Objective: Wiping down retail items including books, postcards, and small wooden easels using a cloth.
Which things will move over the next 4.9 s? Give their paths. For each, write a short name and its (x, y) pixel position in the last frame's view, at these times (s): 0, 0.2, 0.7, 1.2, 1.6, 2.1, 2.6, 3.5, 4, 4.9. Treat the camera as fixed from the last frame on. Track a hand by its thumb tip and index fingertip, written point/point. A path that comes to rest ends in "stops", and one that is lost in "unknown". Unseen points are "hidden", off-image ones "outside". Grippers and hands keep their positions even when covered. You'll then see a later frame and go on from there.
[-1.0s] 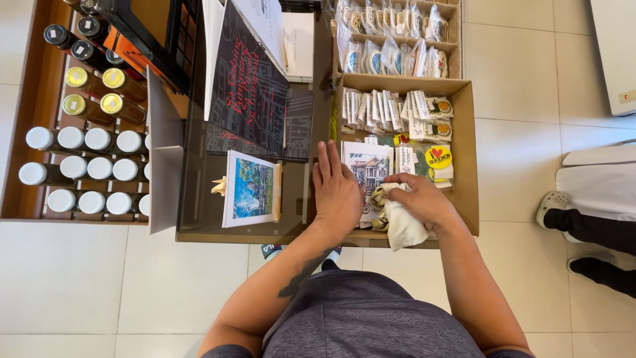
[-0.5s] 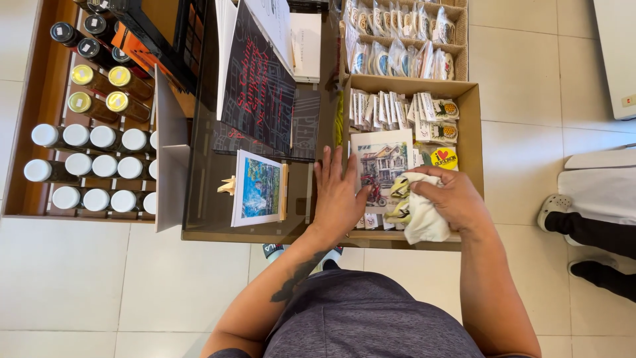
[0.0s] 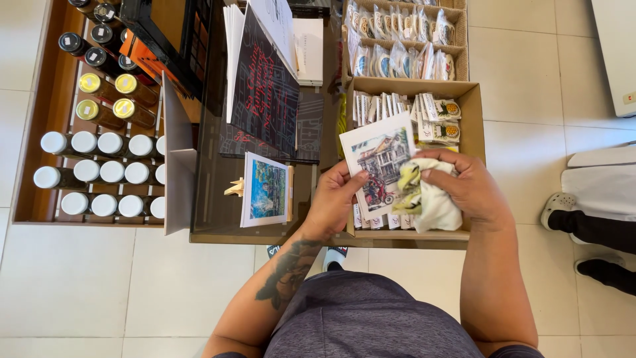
white cloth with yellow print: (429, 197) (419, 171) (370, 148) (397, 182) (356, 163) (329, 167) (317, 173) (321, 186) (303, 218) (317, 207)
postcard with house illustration: (381, 165) (374, 157) (365, 164) (351, 152) (317, 153) (291, 170) (271, 176) (259, 166) (260, 171) (251, 173)
left hand: (365, 174)/(373, 166) (363, 166)/(371, 152) (354, 174)/(357, 158) (327, 179)/(330, 160) (264, 194)/(253, 171) (242, 199)/(228, 178) (267, 205)/(256, 193) (254, 184)/(249, 197) (256, 184)/(245, 174) (241, 217)/(212, 171)
right hand: (424, 174)/(416, 158) (421, 153)/(422, 134) (363, 162)/(352, 143) (375, 147)/(369, 138) (333, 137)/(325, 134) (301, 147)/(293, 148) (283, 158)/(275, 157) (303, 179)/(299, 167) (287, 220)/(279, 206) (291, 199)/(286, 179)

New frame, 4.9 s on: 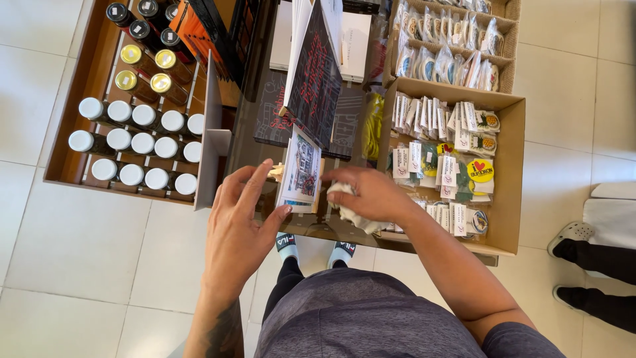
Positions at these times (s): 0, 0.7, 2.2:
white cloth with yellow print: (353, 209) (335, 227) (328, 235)
left hand: (287, 210)/(267, 161) (287, 210)/(275, 175) (286, 209)/(280, 180)
right hand: (328, 198)/(324, 178) (322, 226)/(305, 201) (315, 236)/(302, 196)

